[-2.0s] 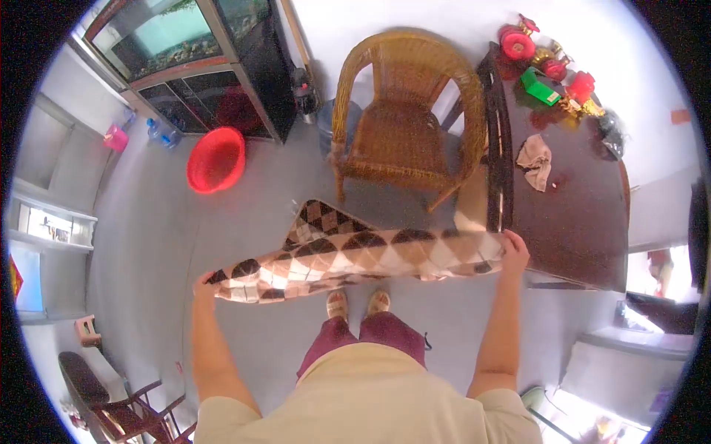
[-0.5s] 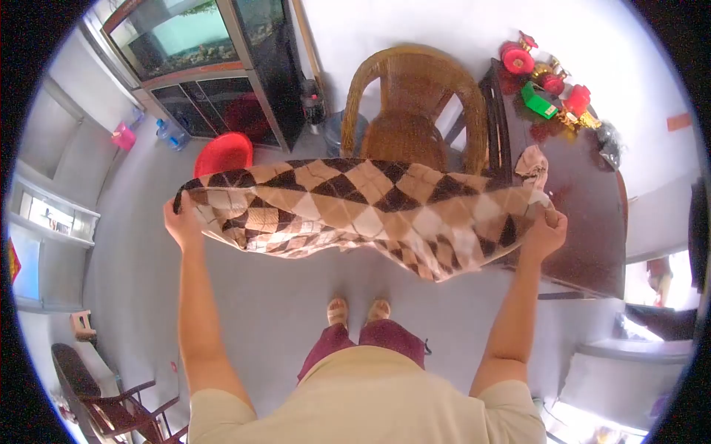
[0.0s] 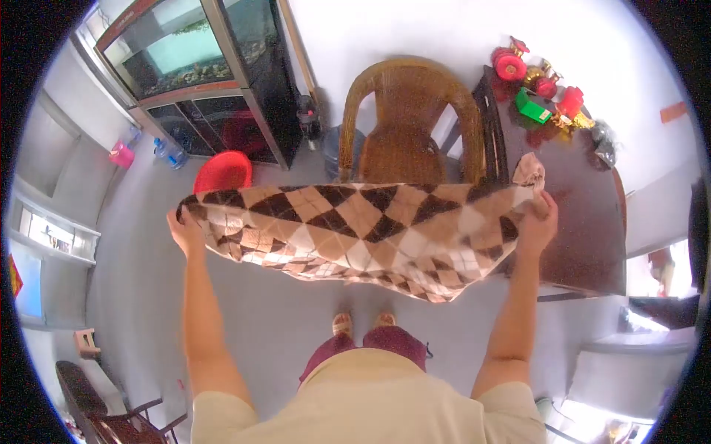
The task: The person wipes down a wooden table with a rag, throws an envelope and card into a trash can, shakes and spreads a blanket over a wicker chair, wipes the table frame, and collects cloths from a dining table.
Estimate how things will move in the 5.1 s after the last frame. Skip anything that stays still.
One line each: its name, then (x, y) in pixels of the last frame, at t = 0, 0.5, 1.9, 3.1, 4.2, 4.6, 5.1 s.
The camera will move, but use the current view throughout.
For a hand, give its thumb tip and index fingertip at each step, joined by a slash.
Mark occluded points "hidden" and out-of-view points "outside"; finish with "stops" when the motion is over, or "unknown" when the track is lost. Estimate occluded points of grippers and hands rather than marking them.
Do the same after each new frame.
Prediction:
brown argyle blanket with pink trim: (364, 233) (351, 238) (369, 260) (378, 203) (424, 153) (466, 60) (433, 66)
left hand: (184, 206)/(182, 209) (200, 219)/(196, 228) (330, 308)/(344, 287) (248, 191)/(245, 169) (422, 142)/(414, 120) (467, 23)/(456, 7) (430, 28)/(427, 19)
right hand: (526, 204)/(534, 196) (512, 204)/(510, 207) (396, 201)/(381, 193) (467, 215)/(473, 207) (465, 191)/(464, 183) (493, 85)/(497, 79) (470, 67)/(472, 62)

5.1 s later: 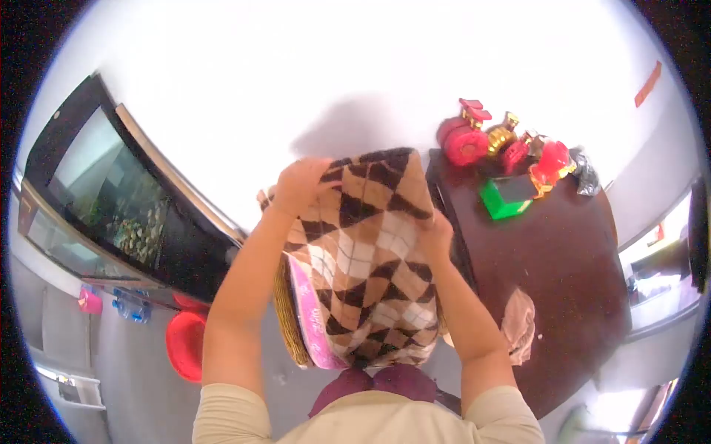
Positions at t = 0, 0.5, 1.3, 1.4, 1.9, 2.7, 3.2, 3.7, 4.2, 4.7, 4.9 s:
brown argyle blanket with pink trim: (361, 258) (365, 248) (375, 257) (375, 254) (363, 201) (356, 226) (354, 238) (359, 246) (361, 265) stops
left hand: (338, 180)/(330, 161) (309, 215)/(283, 193) (341, 243)/(339, 239) (332, 241)/(330, 237) (295, 138)/(286, 131) (335, 186)/(327, 166) (337, 181)/(321, 184) (362, 289)/(362, 277) (344, 284)/(335, 272) (351, 318)/(351, 304) (358, 319)/(353, 303)
right hand: (418, 222)/(421, 212) (405, 201)/(407, 195) (406, 221)/(412, 221) (409, 223)/(416, 223) (415, 155)/(418, 150) (370, 180)/(373, 164) (375, 170)/(384, 181) (381, 275)/(380, 265) (383, 281)/(385, 266) (384, 310)/(385, 294) (383, 316)/(385, 298)

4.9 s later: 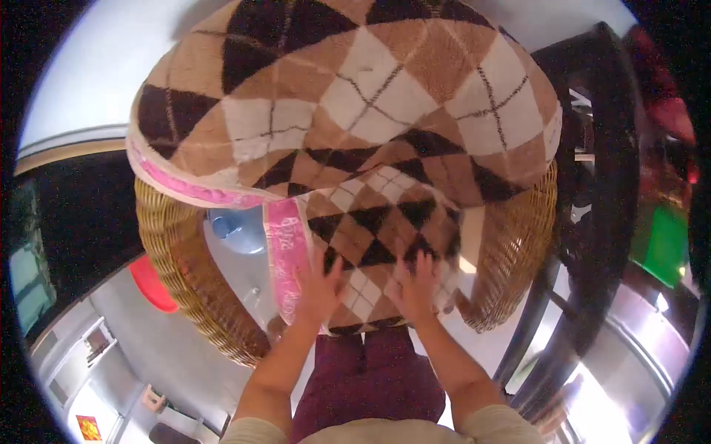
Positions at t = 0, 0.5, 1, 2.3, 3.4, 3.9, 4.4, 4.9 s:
beige rag: (559, 405) (559, 405) (559, 405) (559, 405) (537, 282) (497, 339) (470, 380) (477, 383)
left hand: (347, 287)/(340, 258) (324, 319)/(334, 303) (417, 415)/(440, 409) outside (526, 325)/(549, 305) (500, 387)/(525, 374) (473, 413)/(478, 404) (474, 422)/(488, 416)
right hand: (390, 286)/(398, 256) (400, 312)/(394, 292) (441, 424)/(458, 415) outside (514, 423)/(553, 418) (513, 420)/(553, 415) outside (431, 436)/(443, 429)

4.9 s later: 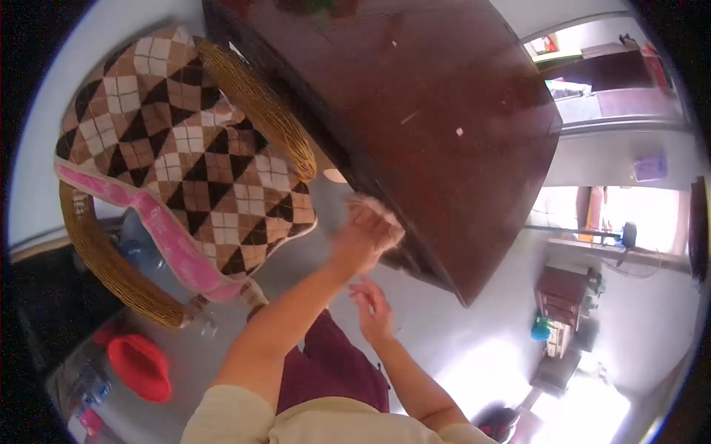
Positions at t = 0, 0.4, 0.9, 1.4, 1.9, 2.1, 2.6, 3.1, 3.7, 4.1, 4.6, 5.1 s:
beige rag: (375, 220) (407, 258) (413, 235) (367, 184) (295, 91) (235, 27) outside outside (227, 14) (230, 34) (428, 197) (574, 327)
left hand: (388, 242)/(394, 222) (428, 284)/(429, 264) (430, 267)/(425, 251) (367, 211)/(367, 201) (313, 102)/(321, 100) (243, 32)/(250, 29) outside outside (245, 23)/(245, 19) (235, 35)/(239, 37) (409, 203)/(403, 186) (511, 317)/(493, 321)
right hand: (359, 296)/(363, 277) (401, 324)/(397, 321) (429, 328)/(424, 323) (442, 316)/(437, 315) (361, 177)/(364, 135) (294, 92)/(301, 50) (276, 67)/(285, 37) (276, 64)/(284, 35) (277, 61)/(282, 27) (278, 50)/(281, 21) (413, 208)/(416, 160) (502, 333)/(518, 302)

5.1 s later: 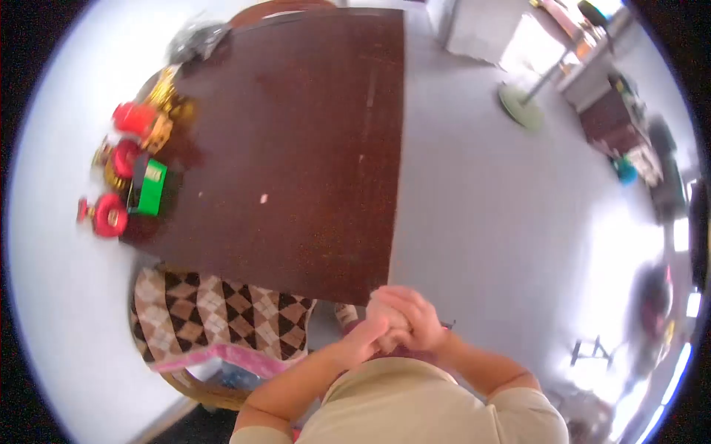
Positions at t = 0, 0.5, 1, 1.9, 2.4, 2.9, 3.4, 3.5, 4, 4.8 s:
beige rag: (389, 322) (396, 278) (407, 258) (404, 217) (393, 261) (383, 277) (384, 275) (385, 273) (398, 149) (408, 94)
left hand: (379, 314)/(406, 309) (400, 190)/(404, 170) (407, 162)/(407, 141) (404, 158)/(406, 141) unknown
right hand: (385, 332)/(386, 291) (398, 275)/(399, 253) (395, 264)/(400, 241) (400, 225)/(410, 210) (384, 268)/(381, 260) (386, 276)/(383, 270) (385, 274)/(382, 267) (386, 268)/(382, 264) (400, 144)/(390, 137) (401, 100)/(396, 94)

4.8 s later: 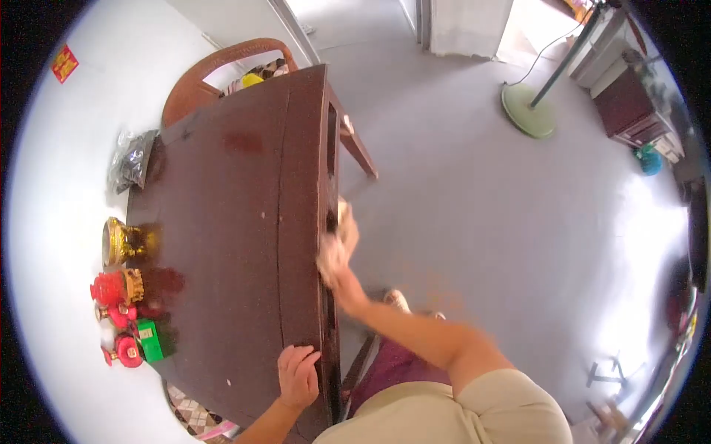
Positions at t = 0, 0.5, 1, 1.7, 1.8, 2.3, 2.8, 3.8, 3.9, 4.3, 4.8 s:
beige rag: (337, 246) (339, 107) (337, 77) (340, 164) (339, 134) (344, 158) (335, 75) (332, 19) (332, 13) (305, 22) (268, 47)
yellow and white cartoon-face bag: (249, 81) (249, 81) (249, 81) (249, 81) (249, 81) (249, 81) (249, 81) (249, 81) (249, 81) (249, 81) (233, 89)
left hand: (311, 367)/(314, 354) (310, 100)/(305, 84) (304, 73)/(297, 63) (304, 74)/(298, 65) (304, 74)/(298, 65) (305, 74)/(298, 65) (304, 70)/(296, 62) (315, 30)/(311, 31) (311, 35)/(310, 36) (270, 73)/(270, 77) (252, 94)/(256, 100)
right hand: (326, 265)/(321, 252) (325, 129)/(326, 103) (337, 89)/(332, 88) (348, 179)/(336, 172) (347, 150)/(335, 145) (356, 177)/(340, 169) (338, 94)/(328, 83) (336, 24)/(325, 30) (334, 18)/(325, 22) (310, 26)/(304, 27) (272, 47)/(274, 44)

